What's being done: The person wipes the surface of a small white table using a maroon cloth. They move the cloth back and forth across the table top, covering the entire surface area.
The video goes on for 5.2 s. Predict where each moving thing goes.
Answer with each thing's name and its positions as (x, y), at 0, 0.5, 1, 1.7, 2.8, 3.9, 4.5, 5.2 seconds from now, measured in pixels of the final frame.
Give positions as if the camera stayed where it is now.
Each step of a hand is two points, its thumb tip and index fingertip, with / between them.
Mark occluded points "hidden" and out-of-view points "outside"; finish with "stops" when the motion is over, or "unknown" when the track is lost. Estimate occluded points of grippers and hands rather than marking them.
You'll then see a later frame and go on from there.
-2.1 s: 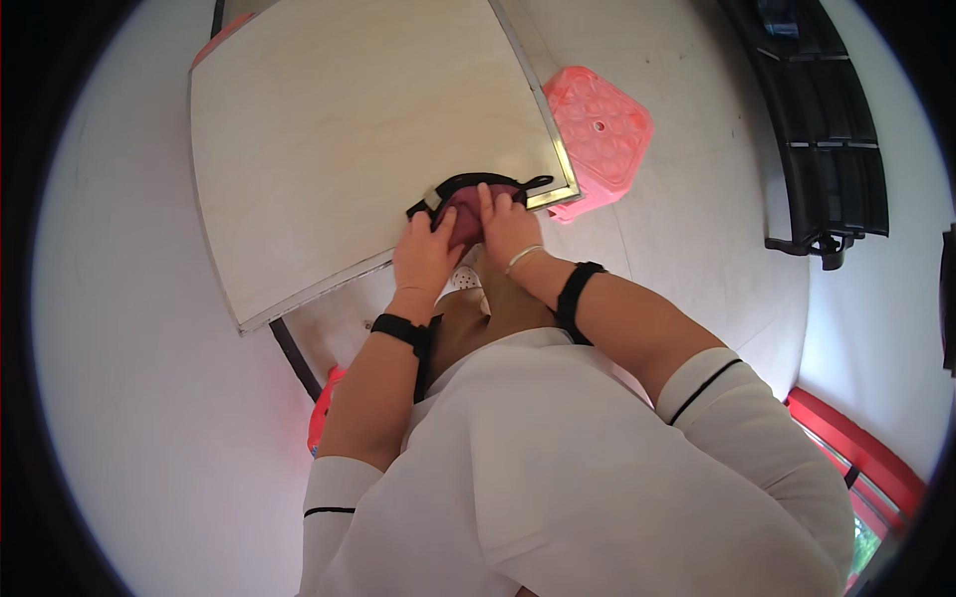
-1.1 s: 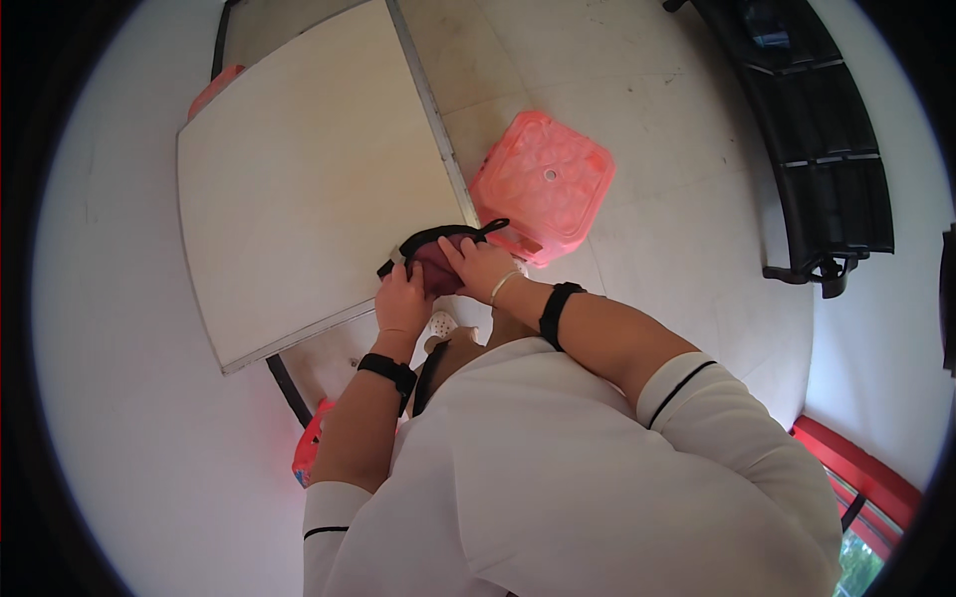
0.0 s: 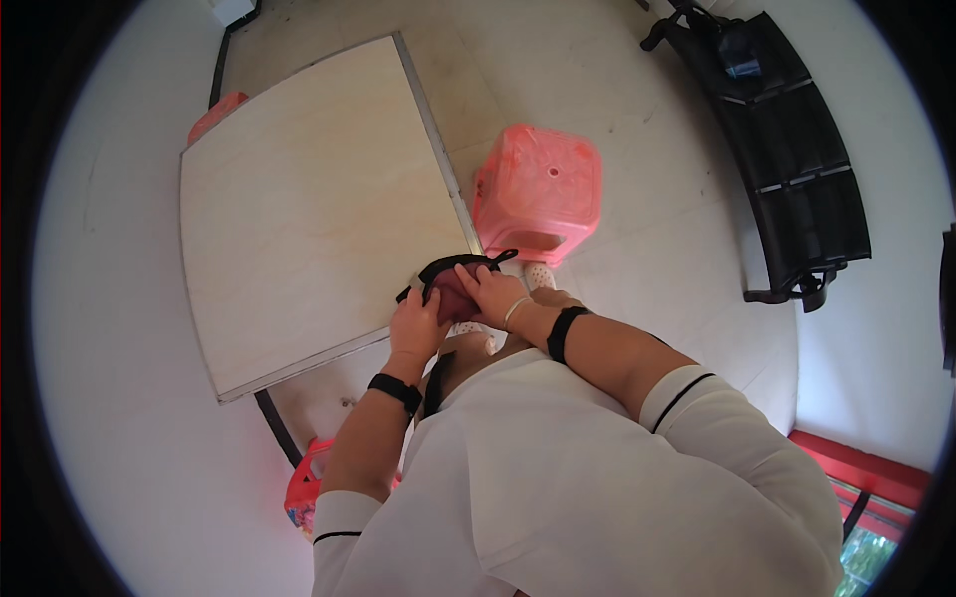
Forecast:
maroon cloth with black trim: (453, 287) (446, 292) (466, 294) (420, 191) (429, 191) (476, 301) (478, 316) (448, 328)
left hand: (450, 321)/(438, 291) (444, 328)/(431, 298) (468, 325)/(461, 291) (415, 214)/(415, 188) (422, 207)/(419, 182) (459, 328)/(468, 291) (439, 337)/(468, 307) (422, 318)/(452, 304)
right hand: (473, 318)/(458, 266) (467, 328)/(452, 274) (488, 308)/(478, 275) (434, 196)/(445, 181) (438, 190)/(448, 170) (487, 311)/(508, 282) (488, 343)/(513, 314) (443, 347)/(454, 345)

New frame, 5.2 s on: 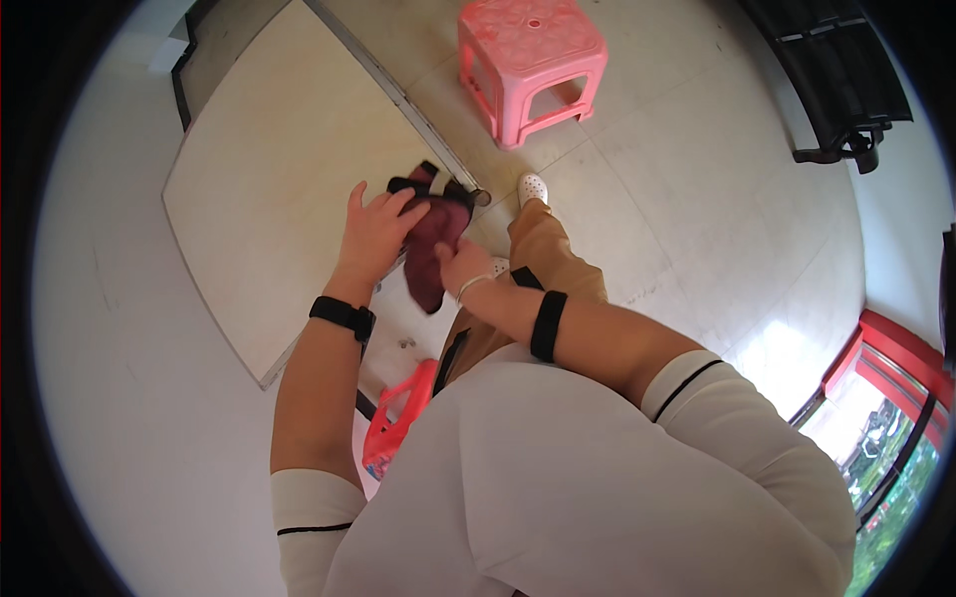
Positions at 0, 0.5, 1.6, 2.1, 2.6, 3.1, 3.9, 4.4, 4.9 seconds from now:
maroon cloth with black trim: (433, 228) (434, 220) (424, 251) (389, 199) (420, 190) (385, 137) (367, 106) (328, 64) (305, 33)
left hand: (401, 224)/(425, 205) (401, 244)/(418, 219) (376, 216)/(392, 238) (333, 210)/(355, 212) (422, 232)/(395, 188) (398, 171)/(373, 145) (374, 136)/(354, 113) (333, 81)/(319, 74) (311, 45)/(298, 44)
right hand: (435, 246)/(453, 244) (439, 243)/(460, 225) (430, 217)/(425, 236) (403, 166)/(391, 173) (448, 211)/(447, 153) (411, 167)/(413, 113) (386, 132)/(388, 87) (343, 85)/(348, 47) (318, 48)/(322, 19)

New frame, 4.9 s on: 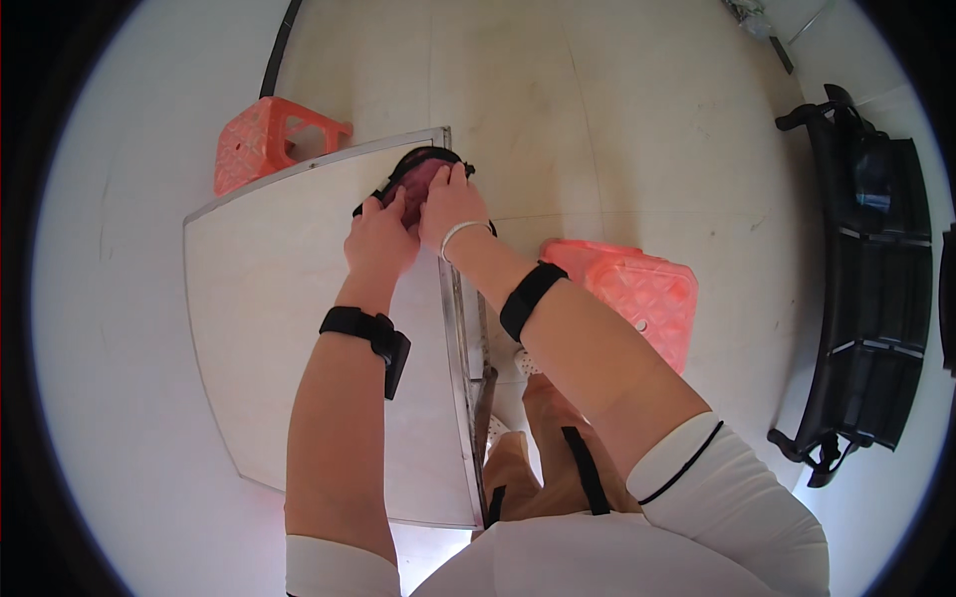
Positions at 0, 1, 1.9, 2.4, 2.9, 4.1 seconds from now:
maroon cloth with black trim: (418, 182) (421, 233) (448, 356) (437, 374) (412, 226) (401, 144)
left hand: (417, 222)/(402, 193) (421, 277)/(404, 236) (443, 402)/(427, 359) (442, 425)/(412, 385) (413, 282)/(390, 234) (391, 188)/(379, 146)

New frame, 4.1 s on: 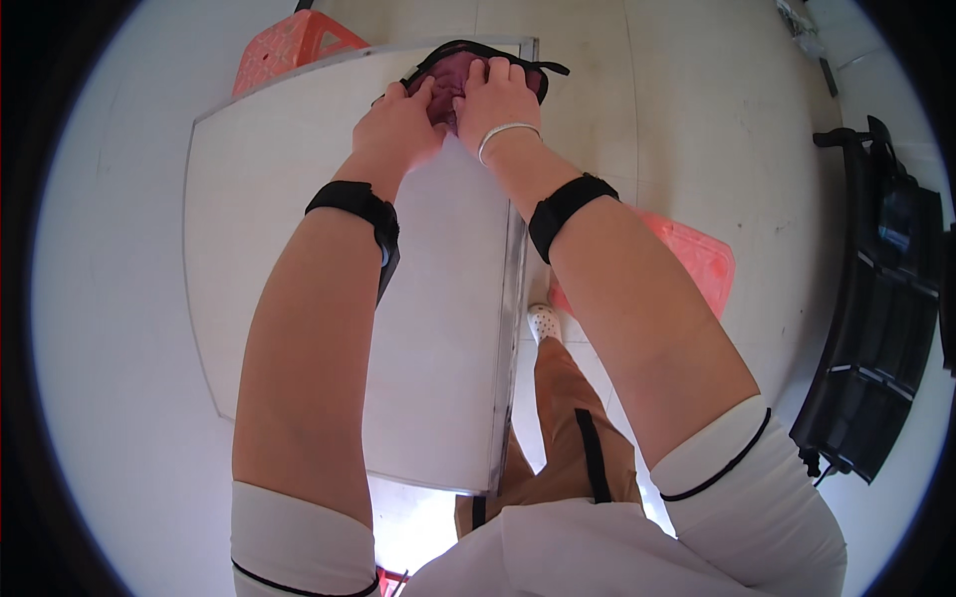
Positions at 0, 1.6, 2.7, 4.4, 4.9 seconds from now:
maroon cloth with black trim: (456, 81) (432, 163) (411, 140) outside outside
left hand: (437, 129)/(427, 79) (409, 241)/(401, 162) (375, 198)/(386, 134) outside outside
right hand: (456, 105)/(483, 69) (435, 205)/(469, 142) (402, 178)/(438, 127) outside outside

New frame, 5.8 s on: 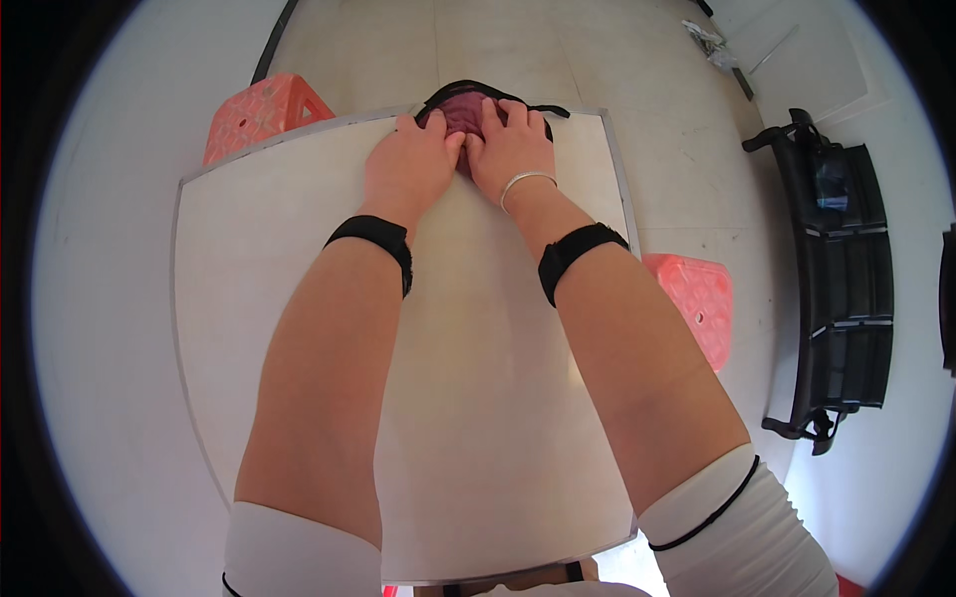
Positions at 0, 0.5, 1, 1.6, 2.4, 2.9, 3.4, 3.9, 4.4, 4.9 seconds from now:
maroon cloth with black trim: (468, 118) (460, 185) (464, 238) (460, 242) (467, 251) (465, 247) (462, 230) (459, 218) (455, 207) (459, 192)
left hand: (453, 135)/(433, 116) (445, 217)/(423, 187) (446, 275)/(426, 235) (448, 289)/(429, 239) (450, 308)/(435, 254) (462, 288)/(432, 251) (457, 268)/(430, 235) (452, 256)/(426, 228) (446, 241)/(423, 224) (446, 221)/(424, 214)
right hand: (473, 137)/(493, 102) (465, 216)/(486, 165) (466, 272)/(490, 218) (466, 278)/(485, 218) (472, 293)/(484, 228) (470, 290)/(482, 223) (467, 269)/(481, 207) (465, 255)/(480, 197) (462, 243)/(476, 187) (463, 225)/(477, 173)

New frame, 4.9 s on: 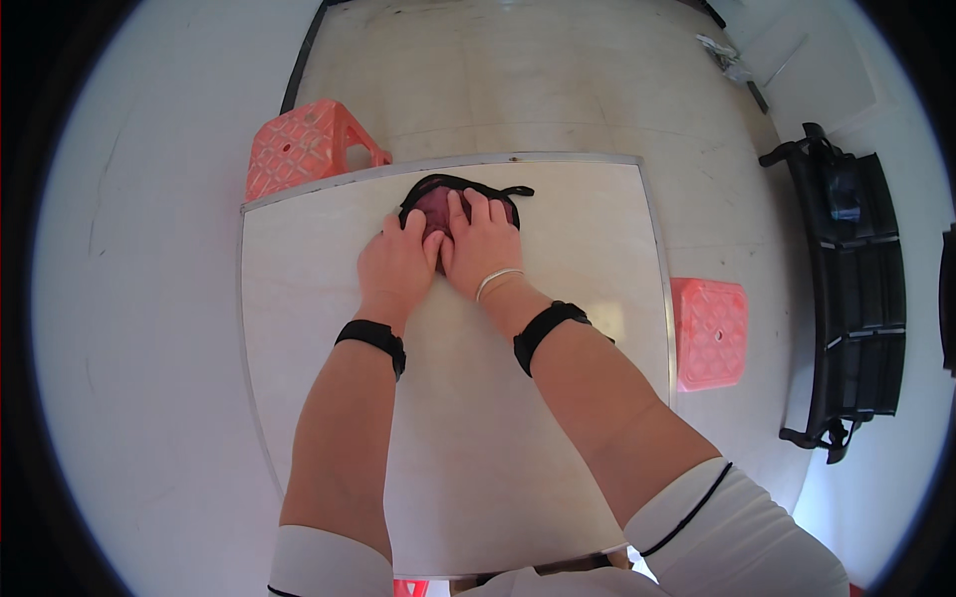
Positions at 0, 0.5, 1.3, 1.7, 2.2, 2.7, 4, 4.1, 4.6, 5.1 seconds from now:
maroon cloth with black trim: (444, 210) (439, 199) (437, 195) (442, 201) (443, 210) (445, 228) (394, 235) (394, 231) (394, 222) (397, 216)
left hand: (433, 235)/(416, 229) (430, 223)/(411, 218) (429, 214)/(410, 207) (435, 226)/(415, 219) (437, 240)/(417, 215) (439, 263)/(422, 229) (374, 278)/(371, 227) (373, 275)/(369, 225) (366, 253)/(369, 217) (374, 248)/(372, 214)
right hand: (448, 238)/(458, 194) (443, 225)/(453, 182) (440, 214)/(453, 175) (448, 228)/(460, 185) (449, 240)/(461, 195) (449, 260)/(462, 210) (393, 259)/(411, 214) (389, 257)/(411, 213) (395, 251)/(415, 204) (398, 243)/(417, 197)

